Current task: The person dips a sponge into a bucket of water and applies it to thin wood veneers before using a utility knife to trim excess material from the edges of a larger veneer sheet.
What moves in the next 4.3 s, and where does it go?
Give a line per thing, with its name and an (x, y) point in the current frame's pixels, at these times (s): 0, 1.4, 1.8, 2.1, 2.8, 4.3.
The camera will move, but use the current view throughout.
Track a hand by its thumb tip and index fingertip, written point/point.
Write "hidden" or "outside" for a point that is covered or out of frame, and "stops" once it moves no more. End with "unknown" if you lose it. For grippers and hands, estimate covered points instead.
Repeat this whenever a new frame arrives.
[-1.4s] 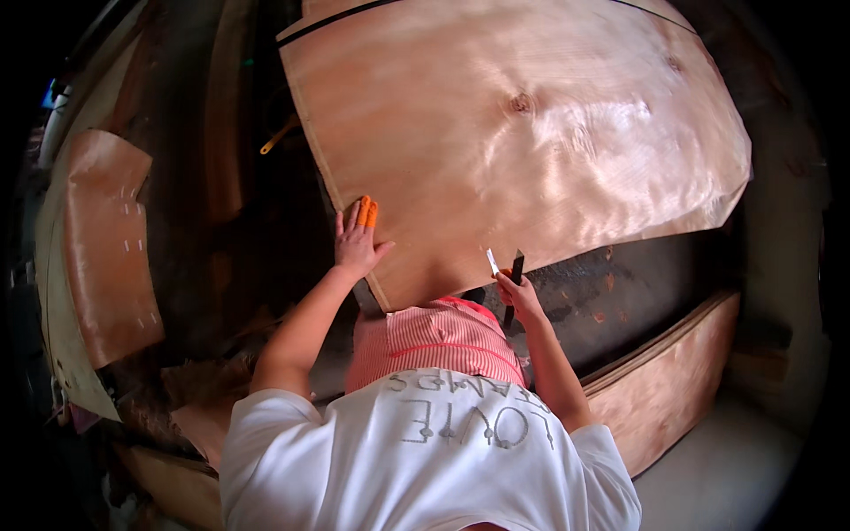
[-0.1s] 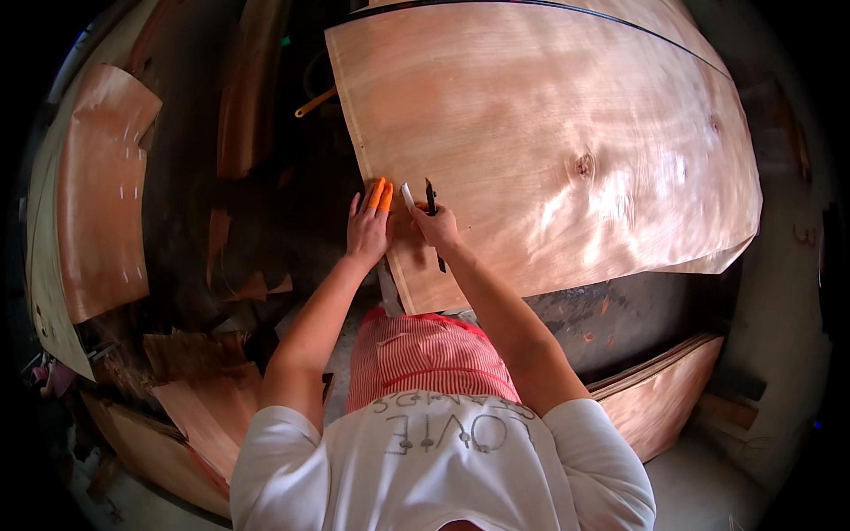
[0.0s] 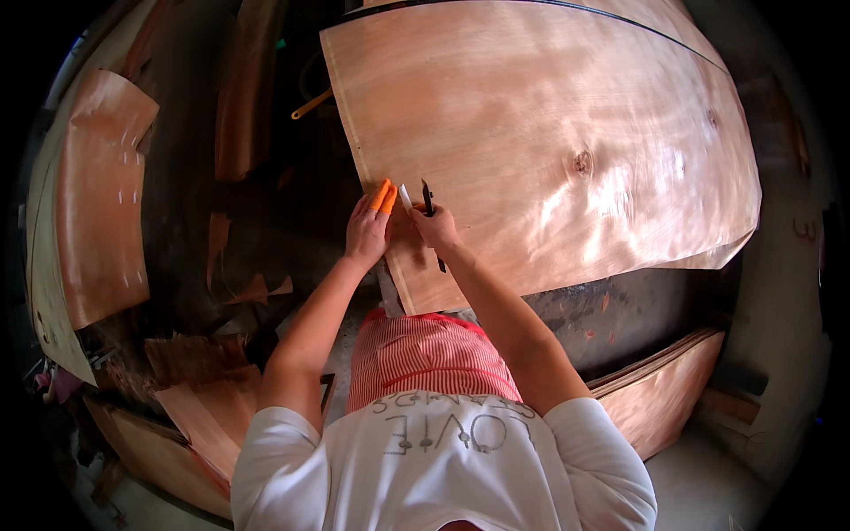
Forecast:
black utility knife: (430, 215) (523, 366) (508, 353) (445, 341) (308, 255) (220, 207)
left hand: (390, 218)/(393, 192) (373, 360)/(355, 349) (334, 401)/(317, 393) (268, 432)/(249, 429) (199, 405)/(184, 413) (209, 416)/(218, 428)
right hand: (411, 209)/(412, 213) (526, 383)/(527, 379) (504, 368)/(507, 364) (441, 354)/(444, 352) (303, 266)/(311, 267) (220, 211)/(222, 208)

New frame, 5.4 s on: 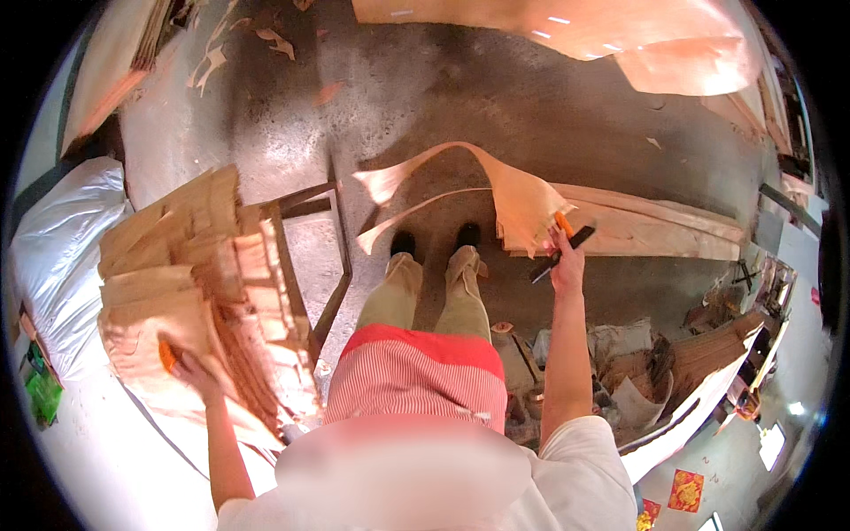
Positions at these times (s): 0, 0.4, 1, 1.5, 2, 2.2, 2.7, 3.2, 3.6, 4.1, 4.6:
black utility knife: (563, 254) (600, 385) (523, 514) outside outside outside outside outside outside outside outside
curved veneer offcut with thin tails: (511, 192) (558, 320) (509, 473) (417, 527) outside outside outside outside outside outside (468, 522)
left hand: (184, 349)/(168, 343) (188, 332)/(168, 326) (188, 324)/(165, 322) (185, 334)/(163, 324) (277, 458)/(287, 443) (311, 482)/(319, 470) (356, 524)/(355, 526) outside outside outside outside
right hand: (564, 232)/(559, 224) (608, 371)/(612, 353) (535, 505)/(544, 494) outside outside outside outside outside outside outside outside

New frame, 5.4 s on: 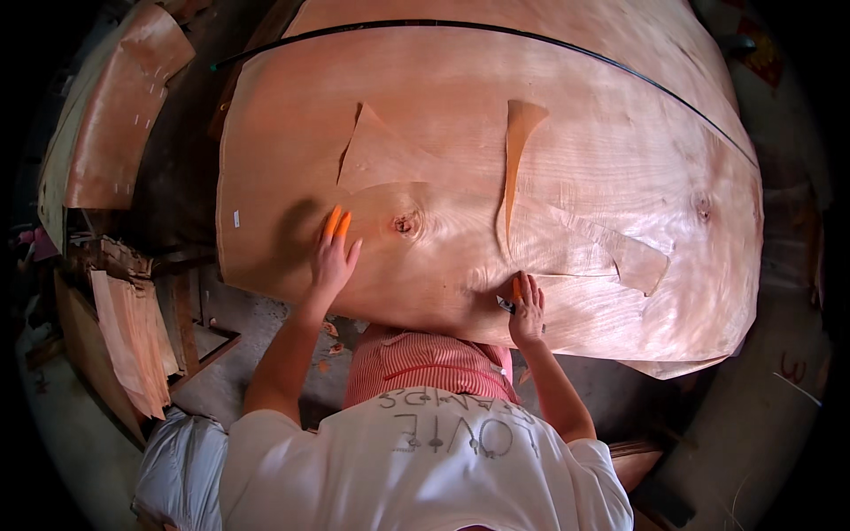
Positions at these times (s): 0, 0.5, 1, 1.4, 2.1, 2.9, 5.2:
black utility knife: (509, 305) (491, 293) (448, 232) (404, 242) (476, 213) (461, 252) (518, 348)
curved veneer offcut with thin tails: (558, 232) (529, 233) (501, 241) (494, 238) (497, 240) (501, 243) (560, 234)
left hand: (363, 244)/(349, 215) (401, 263)/(384, 227) (377, 226)/(366, 203) (367, 222)/(356, 200) (388, 230)/(368, 202) (389, 228)/(368, 202) (427, 269)/(422, 234)
right hand: (520, 303)/(519, 279) (489, 293)/(486, 273) (445, 240)/(442, 229) (417, 260)/(412, 234) (492, 214)/(454, 218) (467, 275)/(471, 260) (511, 360)/(508, 354)

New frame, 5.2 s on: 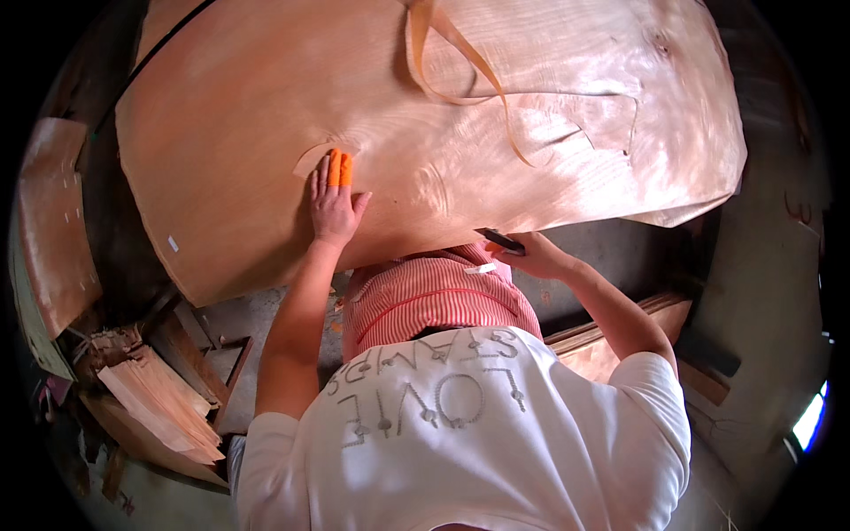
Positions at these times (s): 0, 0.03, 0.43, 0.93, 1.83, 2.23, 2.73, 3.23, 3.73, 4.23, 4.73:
black utility knife: (502, 240) (500, 242) (488, 254) (493, 166) (380, 140) (388, 151) (384, 158) (323, 148) (365, 174) (464, 248) (503, 289)
short white tape piece: (483, 268) (483, 269) (478, 263) (472, 181) (368, 144) (369, 149) (351, 149) stops
longer white tape strip: hidden hidden hidden hidden hidden hidden (357, 166) (311, 162) (299, 167) stops
left hand: (368, 193)/(346, 158) (369, 193)/(347, 158) (368, 191)/(346, 156) (368, 191)/(346, 158) (366, 187)/(353, 149) (363, 190)/(360, 155) (339, 200)/(316, 172) (301, 196)/(287, 173) (320, 214)/(314, 174) (291, 183)/(265, 163) (413, 289)/(400, 262)
right hand: (499, 257)/(494, 251) (497, 259)/(493, 253) (490, 264)/(491, 257) (479, 187)/(477, 183) (363, 148)/(371, 159) (380, 170)/(385, 173) (369, 167)/(371, 171) (318, 166)/(327, 159) (357, 186)/(368, 188) (452, 253)/(449, 250) (496, 299)/(493, 292)

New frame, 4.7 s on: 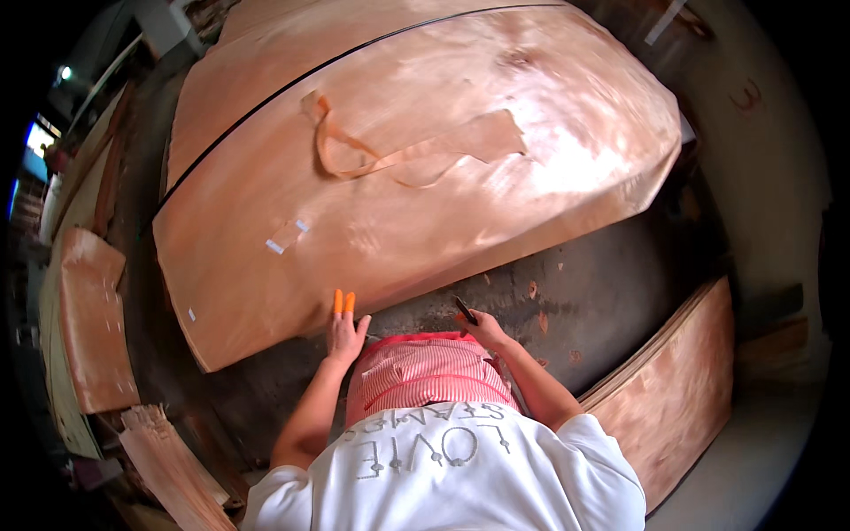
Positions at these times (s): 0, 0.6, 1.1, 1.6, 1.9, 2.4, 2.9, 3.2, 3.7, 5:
black utility knife: (467, 313) (591, 316) (648, 286) (673, 218) (672, 181) (679, 162) (686, 132) (677, 134) (667, 122) (707, 164)
large knotted veneer sheet: (425, 173) (425, 173) (425, 173) (425, 173) (425, 173) (637, 103) (664, 86) (656, 82) (657, 80) (645, 102)
left hand: (368, 319)/(350, 295) (517, 245)/(510, 234) (621, 223)/(616, 223) (627, 214)/(621, 214) (652, 212)/(646, 212) (679, 183)/(671, 166) (675, 142)/(672, 144) (679, 131)/(678, 134) (687, 131)/(684, 133) (670, 159)/(660, 143)
right hand: (462, 324)/(460, 321) (587, 325)/(584, 317) (644, 288)/(641, 285) (670, 218)/(668, 218) (670, 177)/(669, 181) (676, 160)/(676, 163) (686, 134)/(684, 127) (677, 132)/(673, 132) (663, 111)/(664, 116) (706, 164)/(703, 163)

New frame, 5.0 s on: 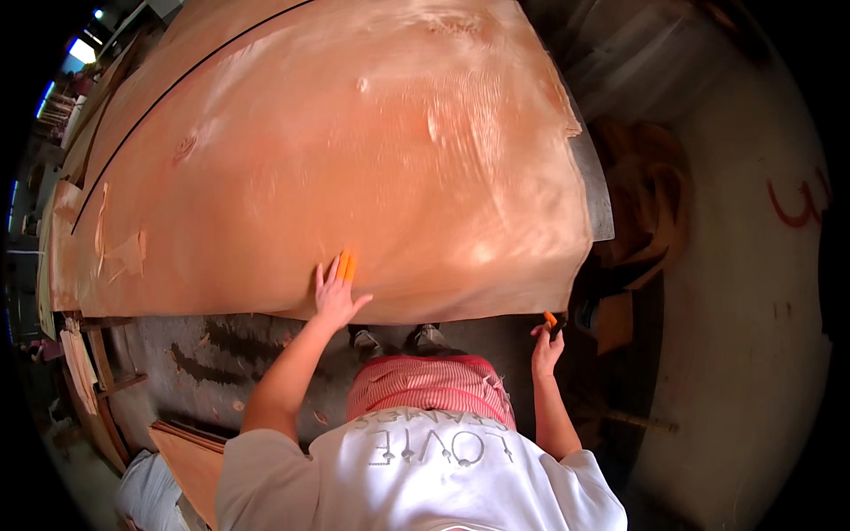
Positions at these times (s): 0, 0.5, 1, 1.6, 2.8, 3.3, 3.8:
black utility knife: (555, 327) (507, 209) (489, 252) (486, 213) (498, 173) (374, 177) (337, 166)
curved veneer offcut with thin tails: (122, 255) (122, 255) (122, 255) (122, 255) (122, 255) (122, 278) (120, 274)
large knotted veneer sheet: (345, 166) (337, 138) (325, 128) (322, 114) (280, 158) stops
left hand: (368, 296)/(352, 260) (338, 249)/(316, 220) (309, 304)/(296, 282) (309, 271)/(294, 252) (194, 283)/(195, 288) (146, 291)/(153, 307) (136, 297)/(140, 299)
right hand: (548, 324)/(545, 317) (504, 204)/(497, 185) (498, 256)/(490, 231) (495, 210)/(490, 186) (498, 169)/(501, 161) (373, 181)/(372, 170) (332, 172)/(334, 164)

